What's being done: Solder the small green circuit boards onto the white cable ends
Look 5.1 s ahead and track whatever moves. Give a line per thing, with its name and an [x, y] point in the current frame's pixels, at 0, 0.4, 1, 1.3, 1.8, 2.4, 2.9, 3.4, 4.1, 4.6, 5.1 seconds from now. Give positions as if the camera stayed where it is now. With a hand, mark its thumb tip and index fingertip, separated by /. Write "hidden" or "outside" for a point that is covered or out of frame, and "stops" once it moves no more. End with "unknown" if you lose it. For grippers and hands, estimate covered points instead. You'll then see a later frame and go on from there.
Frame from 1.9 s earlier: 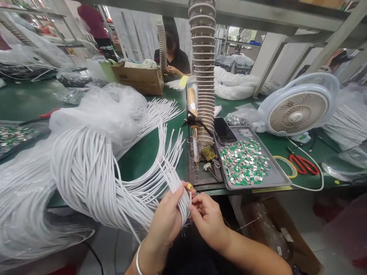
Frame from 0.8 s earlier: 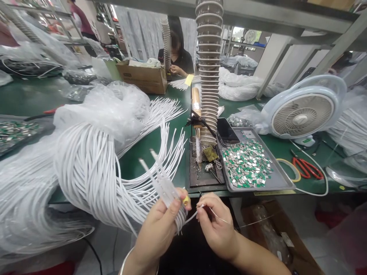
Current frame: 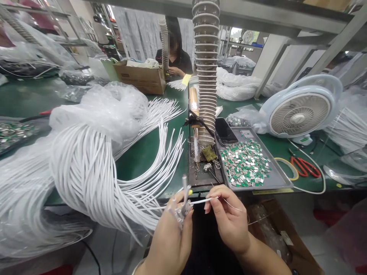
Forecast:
bunch of white cables: [182, 210] [181, 200] [186, 197] [187, 198] [191, 198] [190, 198] [191, 200] [188, 202] [190, 199] [178, 201] [184, 204]
thin solder wire: [232, 206] [228, 207] [220, 213] [221, 215] [223, 215] [223, 213] [236, 205] [222, 234] [221, 229] [226, 217] [237, 216]
left hand: [197, 215]/[198, 207] [192, 203]/[197, 198] [197, 206]/[203, 195] [197, 202]/[203, 191] [195, 203]/[204, 197] [195, 202]/[201, 192] [195, 206]/[200, 214] [191, 209]/[202, 200] [192, 212]/[204, 203] [188, 206]/[191, 214] [194, 211]/[201, 216]
right hand: [213, 199]/[207, 202] [208, 197]/[203, 194] [195, 199]/[192, 203] [197, 198]/[191, 198] [199, 197]/[193, 198] [203, 197]/[193, 200] [217, 190]/[210, 185] [195, 219]/[185, 217] [195, 213]/[191, 218] [204, 204]/[201, 210] [216, 199]/[214, 207]

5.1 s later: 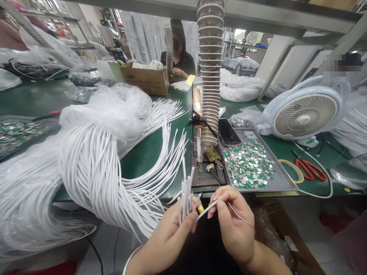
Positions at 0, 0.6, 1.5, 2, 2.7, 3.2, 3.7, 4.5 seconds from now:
bunch of white cables: [187, 203] [195, 204] [201, 207] [202, 206] [185, 204] [165, 225] [203, 227] [192, 205]
thin solder wire: [240, 217] [248, 214] [243, 196] [239, 198] [237, 205] [255, 199] [254, 238] [244, 233]
left hand: [197, 211]/[203, 216] [204, 209]/[206, 223] [206, 214]/[213, 210] [211, 214]/[215, 212] [200, 201]/[202, 205] [177, 207]/[186, 196] [203, 220]/[214, 208] [204, 201]/[203, 205]
right hand: [219, 199]/[216, 207] [230, 194]/[219, 191] [220, 183]/[218, 189] [219, 186]/[216, 188] [217, 188]/[215, 196] [237, 181]/[232, 187] [219, 214]/[214, 223] [222, 220]/[207, 218]

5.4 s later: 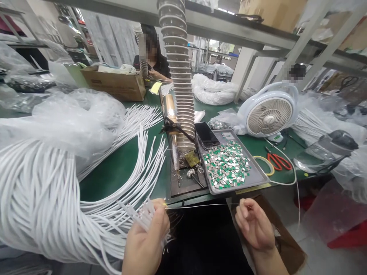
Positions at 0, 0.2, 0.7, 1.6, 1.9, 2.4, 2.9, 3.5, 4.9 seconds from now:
bunch of white cables: [144, 216] [165, 220] [157, 211] [163, 198] [162, 197] [158, 202] [160, 202] [163, 200] [168, 205]
thin solder wire: [212, 205] [208, 217] [242, 211] [245, 191] [243, 190] [244, 202] [236, 206] [213, 217] [209, 214]
small green circuit board: hidden hidden hidden hidden hidden [218, 175] [210, 180] [191, 196] [183, 198]
left hand: [165, 204]/[168, 206] [181, 211]/[182, 216] [177, 204]/[180, 216] [171, 201]/[175, 198] [171, 197]/[175, 197] [173, 194]/[174, 199] [175, 193]/[176, 194] [179, 192]/[183, 197] [182, 199]/[183, 201]
right hand: [251, 207]/[242, 206] [235, 216]/[221, 211] [221, 198]/[219, 202] [221, 171]/[218, 173] [222, 171]/[218, 173] [220, 175]/[217, 179] [215, 183]/[211, 186] [197, 197]/[190, 200] [186, 198]/[185, 206]

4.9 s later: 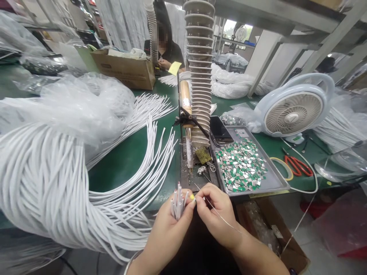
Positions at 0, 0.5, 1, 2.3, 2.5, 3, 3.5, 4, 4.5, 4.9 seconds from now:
bunch of white cables: [179, 203] [172, 200] [172, 199] [162, 199] [162, 199] [161, 200] [161, 200] [161, 200] [163, 197] [167, 191]
thin solder wire: [224, 219] [229, 210] [224, 216] [228, 224] [236, 242] [229, 250] [236, 254] [224, 220] [234, 223] [226, 216]
small green circuit board: [196, 198] [196, 190] [195, 193] [187, 194] [187, 194] [186, 195] [187, 196] [187, 196] [187, 191] [191, 186]
dark metal tweezers: [208, 177] [208, 177] [208, 177] [204, 177] [205, 178] [205, 186] [204, 187] [208, 172] [208, 176] [208, 176]
silvery lump of waste solder: [201, 170] [201, 170] [201, 170] [194, 176] [195, 174] [194, 181] [191, 185] [191, 178] stops
left hand: [194, 198]/[195, 201] [193, 193]/[195, 191] [189, 193]/[191, 197] [181, 193]/[182, 194] [181, 193]/[182, 194] [181, 194]/[180, 196] [183, 196]/[181, 196] [183, 196]/[181, 194] [183, 191]/[183, 192] [189, 187]/[186, 187]
right hand: [199, 198]/[197, 207] [202, 192]/[196, 188] [205, 194]/[196, 192] [213, 185]/[204, 183] [215, 186]/[206, 187] [213, 199]/[205, 199] [216, 195]/[208, 198] [210, 185]/[199, 181] [218, 197]/[214, 183] [208, 201]/[198, 195]

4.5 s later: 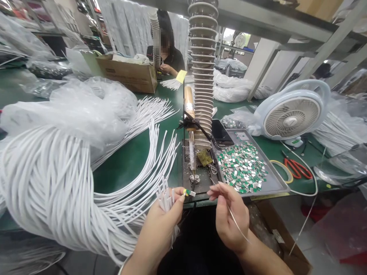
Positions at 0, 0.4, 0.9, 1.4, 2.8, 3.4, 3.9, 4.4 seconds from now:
bunch of white cables: [166, 199] [170, 193] [174, 189] stops
thin solder wire: [236, 224] [228, 217] [227, 212] stops
small green circuit board: [190, 192] [194, 188] [196, 183] stops
left hand: [186, 193]/[185, 193] [191, 188]/[189, 188] [195, 185]/[192, 187] [193, 184]/[190, 188] [193, 183]/[193, 178] [191, 183]/[192, 183] stops
right hand: [220, 199]/[217, 184] [210, 203]/[201, 197] [209, 196]/[200, 193] [209, 196]/[200, 193] [209, 193]/[199, 189] stops

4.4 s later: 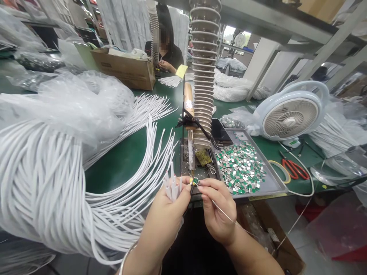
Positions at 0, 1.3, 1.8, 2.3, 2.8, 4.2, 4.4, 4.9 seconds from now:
bunch of white cables: [173, 188] [174, 194] [174, 186] [174, 182] [174, 182] [174, 204] [166, 204] [170, 203]
thin solder wire: [225, 213] [227, 215] [228, 210] [228, 211] [228, 211] [227, 228] [240, 234] [251, 186]
small green circuit board: [196, 181] [194, 189] [194, 180] [192, 178] [192, 178] [200, 203] [213, 203] [212, 200]
left hand: [191, 184]/[192, 182] [190, 192]/[192, 197] [191, 184]/[192, 189] [191, 180]/[191, 185] [189, 182]/[191, 186] [189, 198]/[194, 208] [184, 193]/[189, 205] [186, 194]/[189, 197]
right hand: [207, 195]/[197, 190] [208, 197]/[199, 187] [207, 193]/[198, 189] [206, 191]/[196, 188] [207, 191]/[196, 187] [209, 210]/[198, 204] [221, 209]/[211, 202] [225, 167]/[221, 168]

